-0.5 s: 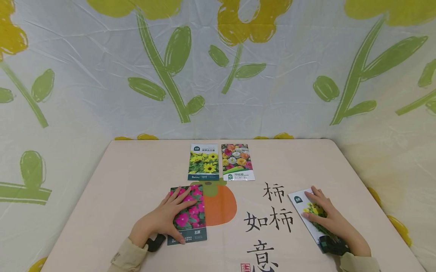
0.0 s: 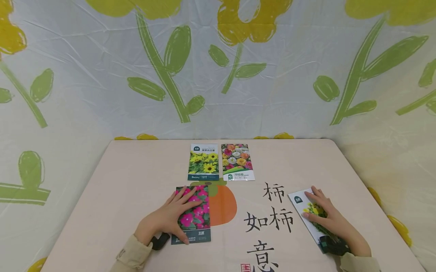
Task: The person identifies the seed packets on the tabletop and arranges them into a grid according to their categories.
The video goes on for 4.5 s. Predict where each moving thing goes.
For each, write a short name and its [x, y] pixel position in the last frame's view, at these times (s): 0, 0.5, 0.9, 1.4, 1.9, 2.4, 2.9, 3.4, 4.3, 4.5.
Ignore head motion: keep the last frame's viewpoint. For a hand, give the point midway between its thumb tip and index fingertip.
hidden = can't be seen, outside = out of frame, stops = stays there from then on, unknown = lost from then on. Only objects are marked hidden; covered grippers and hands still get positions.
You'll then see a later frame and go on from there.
pink flower seed packet: [191, 214] [196, 212] [197, 212] [199, 212] stops
white seed packet with yellow flowers: [315, 219] [315, 219] [315, 219] [315, 219] [315, 219] [315, 219] [316, 219] [313, 219] [307, 218] [304, 218]

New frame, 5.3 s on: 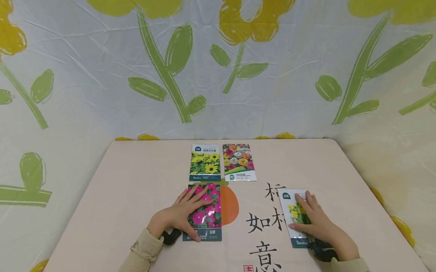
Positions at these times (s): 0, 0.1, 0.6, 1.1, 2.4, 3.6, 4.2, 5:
white seed packet with yellow flowers: [300, 218] [299, 218] [295, 218] [289, 217] [274, 216] [261, 215] [254, 214] [249, 213]
right hand: [299, 210] [299, 210] [293, 210] [287, 210] [272, 209] [259, 209] [252, 208] [243, 208]

